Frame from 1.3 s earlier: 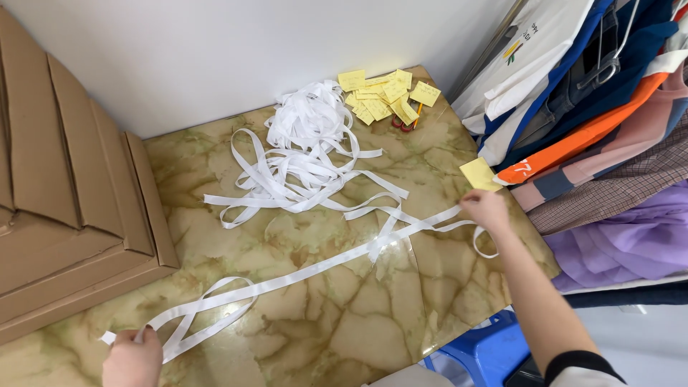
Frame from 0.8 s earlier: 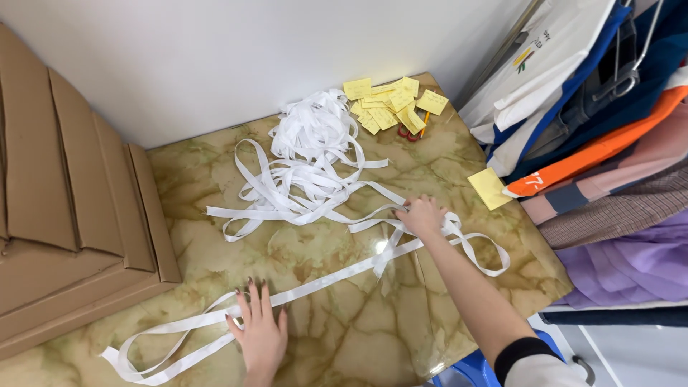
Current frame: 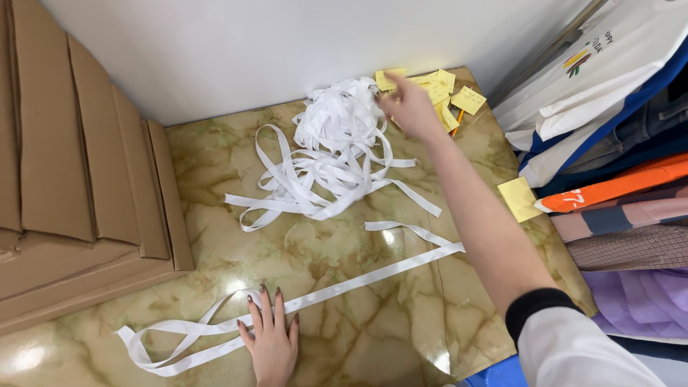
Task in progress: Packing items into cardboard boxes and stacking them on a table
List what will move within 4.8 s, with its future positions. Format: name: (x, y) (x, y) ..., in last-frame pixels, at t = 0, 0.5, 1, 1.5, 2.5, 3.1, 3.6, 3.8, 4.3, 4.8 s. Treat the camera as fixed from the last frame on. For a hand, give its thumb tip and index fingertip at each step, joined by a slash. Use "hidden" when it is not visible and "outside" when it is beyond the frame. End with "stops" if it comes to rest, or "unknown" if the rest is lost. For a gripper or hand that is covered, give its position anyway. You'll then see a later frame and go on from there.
long white ribbon: (342, 288) (338, 292) (346, 293) (338, 305) (352, 327) (636, 340) stops
left hand: (294, 318)/(278, 293) (294, 321)/(277, 297) (294, 328)/(278, 302) (288, 329)/(272, 302) (311, 340)/(289, 318) (298, 293)/(266, 264) (289, 255)/(217, 184) (238, 276)/(107, 196) unknown
right hand: (383, 99)/(386, 72) (417, 234)/(418, 233) (489, 207)/(488, 214) (387, 276)/(400, 247) (388, 295)/(402, 264) (384, 253)/(396, 215) (387, 203)/(404, 112) (374, 216)/(401, 62) unknown

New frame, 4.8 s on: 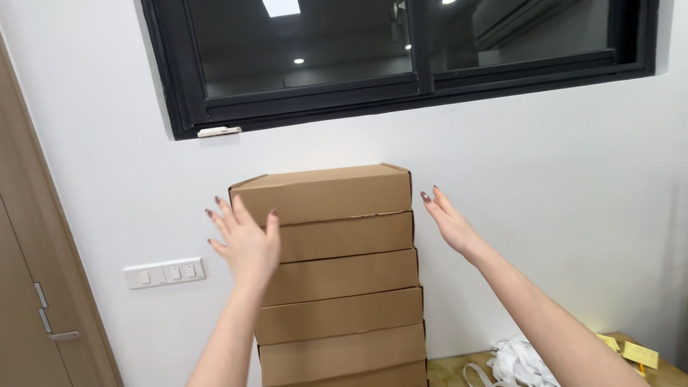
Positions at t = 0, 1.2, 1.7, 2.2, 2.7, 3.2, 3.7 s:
flat brown cardboard box: (323, 193) (323, 205) (323, 208) (327, 212) (381, 263) (579, 366) outside
left hand: (273, 216)/(235, 200) (191, 209)/(218, 218) (214, 187)/(224, 192) (196, 192)/(210, 189) (260, 262)/(266, 259) outside/(463, 324) outside
right hand: (422, 194)/(434, 188) (425, 176)/(403, 179) (406, 161)/(396, 175) (421, 166)/(414, 162) (578, 223)/(578, 225) outside outside

